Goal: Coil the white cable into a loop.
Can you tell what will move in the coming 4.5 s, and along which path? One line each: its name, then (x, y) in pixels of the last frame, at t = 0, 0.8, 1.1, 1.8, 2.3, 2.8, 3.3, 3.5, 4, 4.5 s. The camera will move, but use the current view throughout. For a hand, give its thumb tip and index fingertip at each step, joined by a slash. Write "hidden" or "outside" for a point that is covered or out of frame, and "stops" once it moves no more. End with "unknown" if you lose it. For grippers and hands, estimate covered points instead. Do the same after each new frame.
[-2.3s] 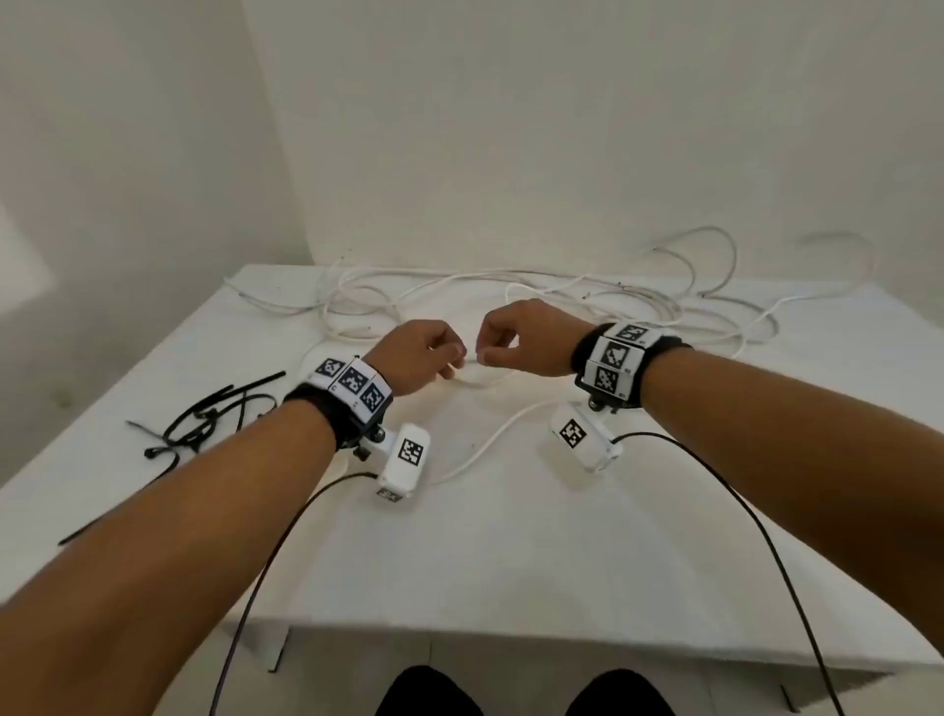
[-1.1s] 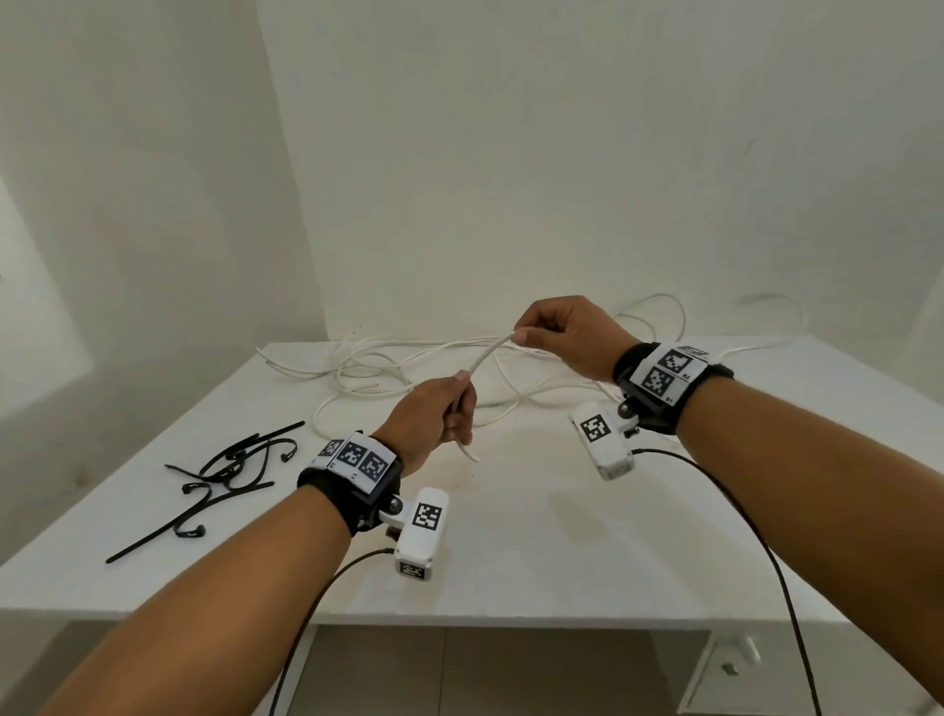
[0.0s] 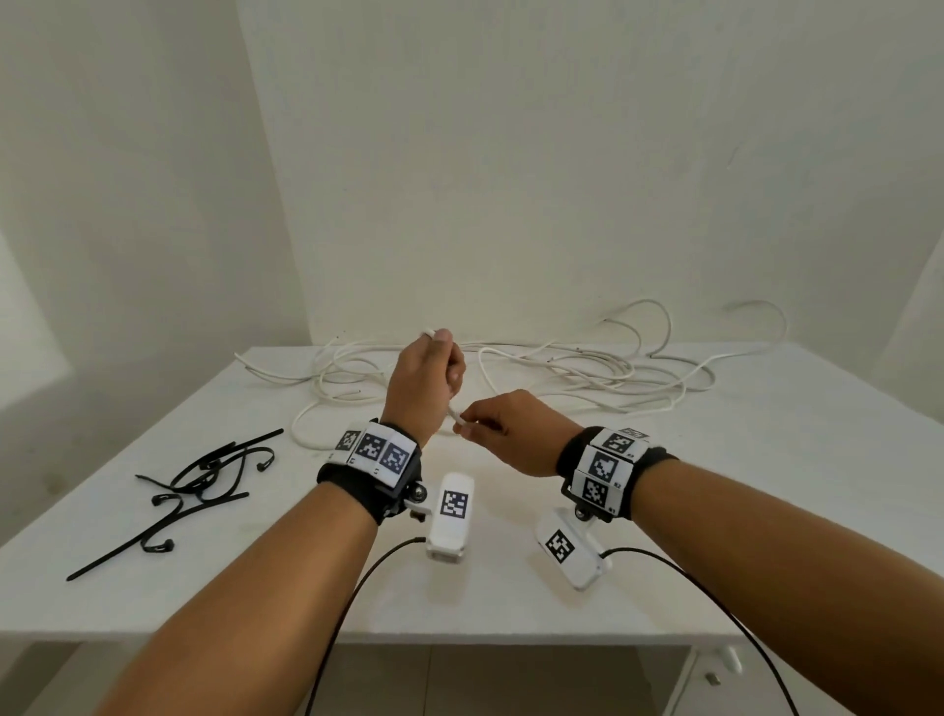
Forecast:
white cable: (453, 413) (490, 401) (490, 382) (466, 344) (443, 402) (472, 435) (470, 403) (474, 400) (466, 389) (464, 320)
left hand: (442, 333)/(453, 368) (488, 393)/(476, 421) (474, 377)/(455, 417) (426, 327)/(428, 378) (398, 298)/(415, 332) (483, 379)/(468, 413) (463, 383)/(451, 425) (464, 382)/(462, 429) (465, 358)/(459, 407) (422, 298)/(432, 342)
right hand: (462, 421)/(467, 432) (479, 411)/(491, 410) (502, 373)/(512, 367) (501, 368)/(487, 380) (465, 440)/(460, 446) (466, 442)/(472, 444) (482, 394)/(488, 390) (489, 384)/(493, 377) (487, 358)/(496, 359) (485, 350)/(481, 378)

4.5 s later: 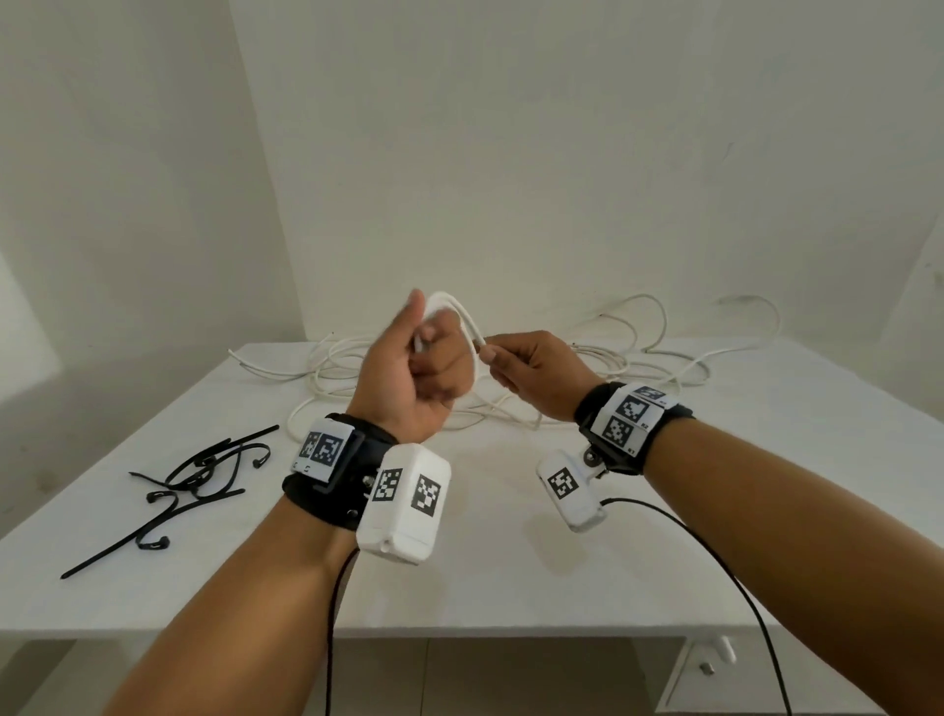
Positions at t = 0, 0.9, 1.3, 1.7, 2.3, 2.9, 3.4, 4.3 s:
white cable: (460, 314) (483, 389) (489, 391) (471, 374) (472, 390) (483, 432) (462, 342) (489, 419)
left hand: (419, 293)/(429, 337) (473, 369)/(455, 417) (469, 361)/(444, 392) (441, 326)/(427, 368) (455, 353)/(447, 382) (454, 375)/(438, 415) (417, 294)/(441, 312) (514, 414)/(482, 424)
right hand: (482, 345)/(478, 373) (478, 392)/(491, 389) (504, 334)/(505, 336) (495, 326)/(469, 366) (497, 320)/(501, 383) (510, 320)/(528, 352) (479, 412)/(465, 413) (489, 400)/(482, 382)

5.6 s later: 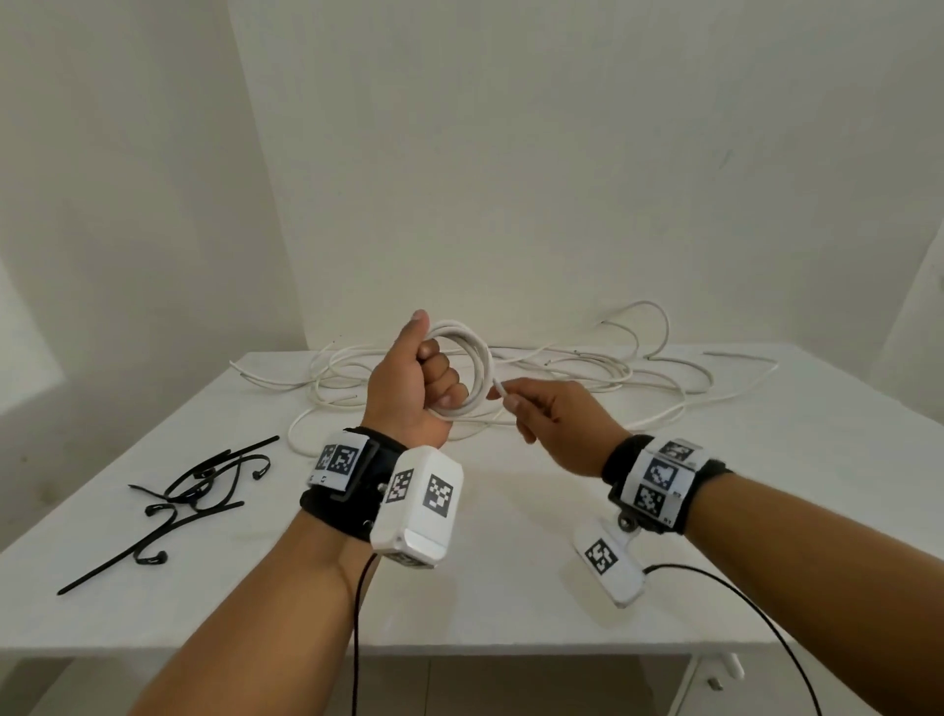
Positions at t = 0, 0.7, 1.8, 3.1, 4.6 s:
white cable: (465, 369) (465, 354) (492, 423) (492, 419) (457, 363)
left hand: (421, 314)/(419, 358) (465, 328)/(469, 364) (502, 379)/(485, 412) (491, 370)/(482, 406) (475, 368)/(461, 378)
right hand: (508, 392)/(488, 395) (486, 440)/(499, 460) (511, 371)/(515, 373) (481, 420)/(479, 420) (478, 418)/(479, 418)

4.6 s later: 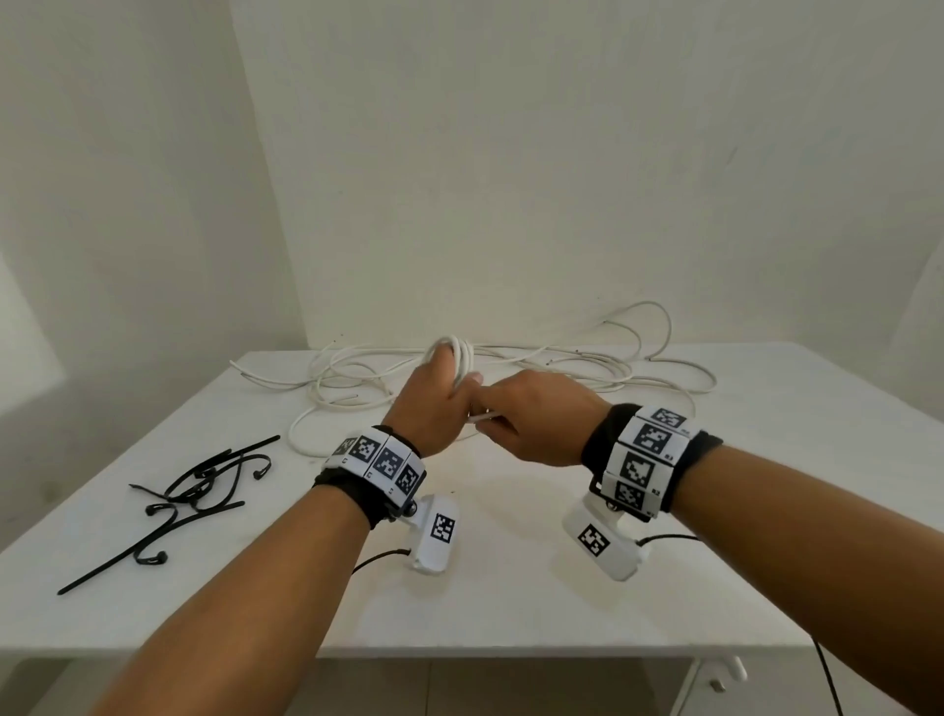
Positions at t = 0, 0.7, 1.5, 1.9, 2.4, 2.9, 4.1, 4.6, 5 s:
white cable: (459, 363) (482, 425) (493, 375) (492, 445) (484, 381) (493, 406) (377, 395) (339, 395) (284, 412)
left hand: (476, 368)/(462, 378) (493, 392)/(473, 424) (449, 336)/(483, 368) (492, 357)/(496, 408) (438, 333)/(455, 345) (460, 349)/(500, 373) (345, 357)/(351, 371) (310, 366)/(330, 383) (259, 352)/(276, 388)
right hand: (480, 418)/(480, 418) (513, 375)/(506, 372) (504, 349)/(487, 338) (480, 399)/(459, 372) (510, 337)/(488, 363) (506, 356)/(500, 381) (404, 341)/(389, 350) (349, 340)/(327, 352) (277, 345)/(257, 367)

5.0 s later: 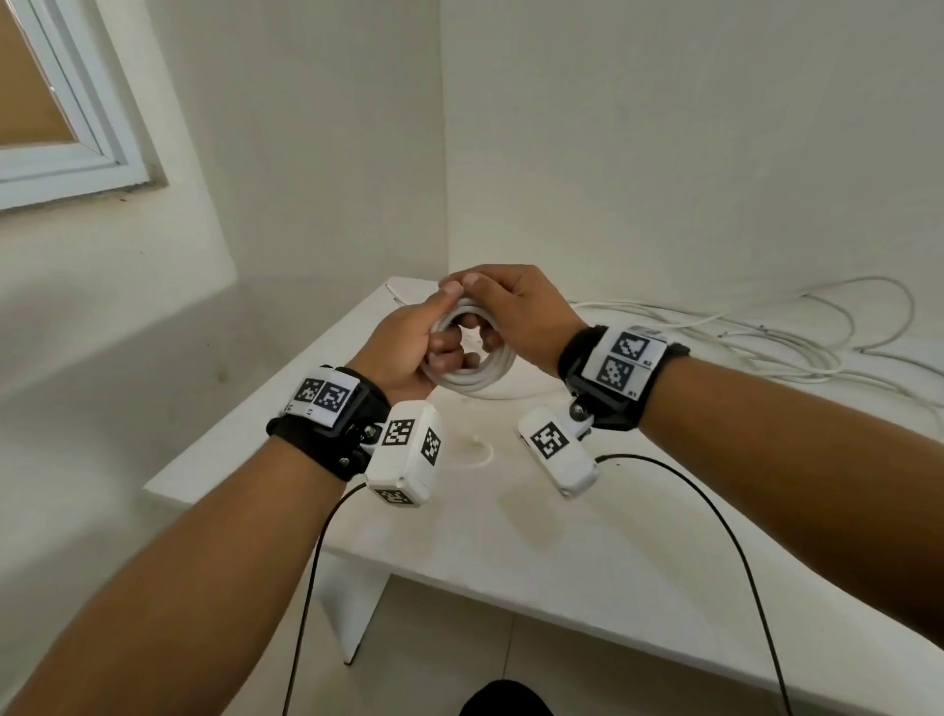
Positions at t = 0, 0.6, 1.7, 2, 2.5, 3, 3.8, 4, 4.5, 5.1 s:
white cable: (470, 350) (414, 360) (630, 424) (679, 451) (683, 450) (699, 450) (664, 397) (661, 399) (654, 424) (671, 429)
white zip tie: (479, 455) (479, 468) (678, 353) (692, 363) (723, 384) (740, 393) (728, 393) (725, 392) (716, 392) (704, 368)
left hand: (453, 282)/(468, 324) (393, 313)/(392, 348) (629, 360)/(611, 400) (700, 393)/(663, 426) (707, 392)/(679, 415) (720, 393)/(711, 414) (653, 341)/(652, 374) (652, 346)/(649, 375) (654, 364)/(651, 383) (688, 369)/(685, 390)
right hand: (474, 276)/(448, 298) (477, 469)/(480, 458) (662, 339)/(655, 321) (672, 344)/(672, 336) (687, 367)/(698, 354) (695, 368)/(721, 360) (669, 446)/(664, 411) (670, 456)/(659, 426) (672, 392)/(675, 392) (696, 356)/(687, 358)

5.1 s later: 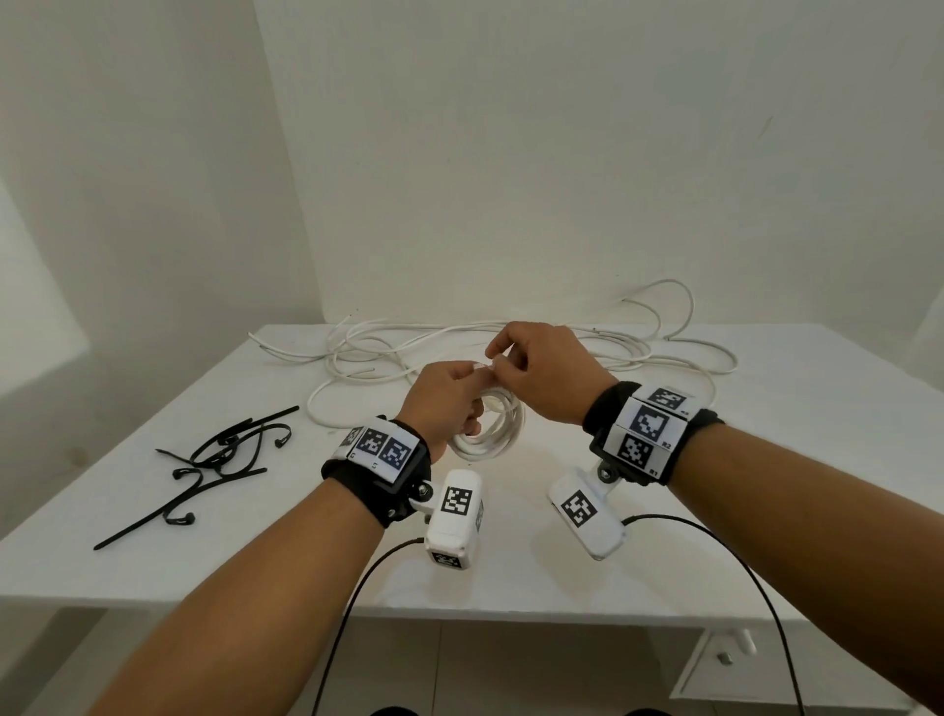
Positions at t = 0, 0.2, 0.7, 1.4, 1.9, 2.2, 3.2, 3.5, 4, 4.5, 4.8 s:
white cable: (490, 422) (496, 417) (507, 419) (493, 391) (497, 388) (495, 393) (502, 395) (509, 399) (513, 417) (512, 411) (517, 423)
white zip tie: (484, 365) (489, 366) (500, 370) (507, 324) (500, 338) (482, 345) (501, 357) (508, 365) (525, 383) (514, 360) (516, 359)
left hand: (496, 370)/(496, 387) (506, 380)/(502, 403) (507, 374)/(519, 386) (471, 349)/(473, 367) (479, 344)/(486, 361) (478, 351)/(484, 366) (500, 355)/(507, 367) (508, 360)/(515, 371) (516, 374)/(529, 384) (506, 368)/(523, 375) (520, 359)/(529, 399)
right hand: (496, 358)/(491, 360) (479, 364)/(496, 373) (497, 358)/(516, 371) (502, 317)/(514, 310) (504, 307)/(514, 277) (494, 337)/(481, 334) (512, 351)/(506, 362) (506, 364)/(514, 360) (530, 365)/(521, 376) (527, 324)/(517, 338) (521, 331)/(513, 342)

